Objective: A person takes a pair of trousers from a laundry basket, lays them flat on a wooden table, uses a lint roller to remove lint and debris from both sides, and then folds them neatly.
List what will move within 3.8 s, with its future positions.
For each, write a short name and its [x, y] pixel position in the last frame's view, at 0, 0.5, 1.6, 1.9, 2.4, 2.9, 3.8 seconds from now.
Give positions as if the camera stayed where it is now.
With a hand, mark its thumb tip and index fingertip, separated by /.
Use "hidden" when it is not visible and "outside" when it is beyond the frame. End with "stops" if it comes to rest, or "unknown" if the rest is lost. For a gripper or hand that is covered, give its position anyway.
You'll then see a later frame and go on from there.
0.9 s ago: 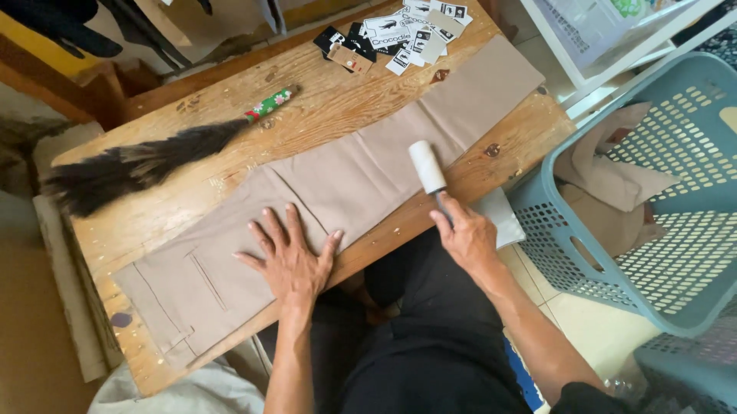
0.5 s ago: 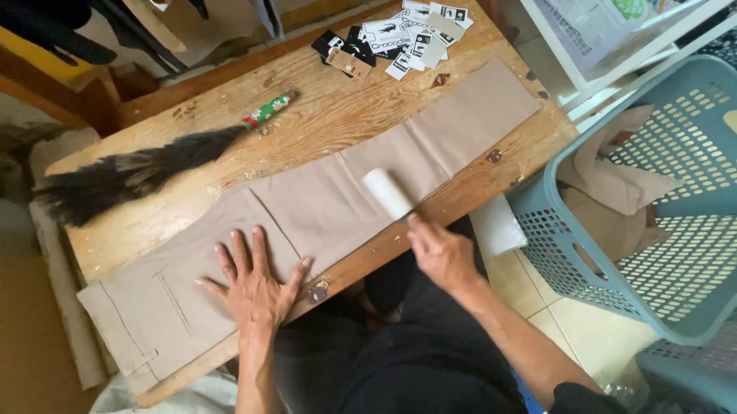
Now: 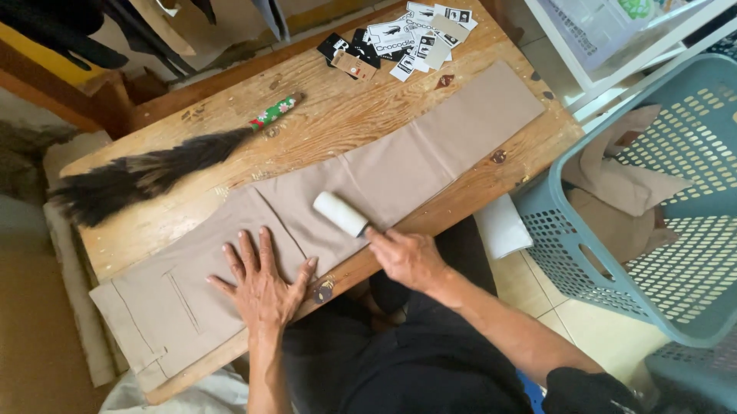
white lint roller: [344, 217] [324, 190] [433, 161] [372, 233] [428, 186] [379, 215] [383, 178]
beige trousers: [307, 216] [308, 217] [310, 219] [309, 219] [302, 222] [239, 252] [239, 255]
left hand: [313, 264]/[265, 231] [312, 265]/[264, 233] [312, 266]/[264, 232] [313, 266]/[264, 232] [367, 235]/[328, 201] [302, 275]/[261, 237] [326, 259]/[278, 223]
right hand: [375, 245]/[368, 231] [349, 229]/[341, 212] [435, 205]/[435, 190] [399, 268]/[392, 253] [436, 230]/[437, 217] [400, 254]/[397, 241] [393, 224]/[392, 206]

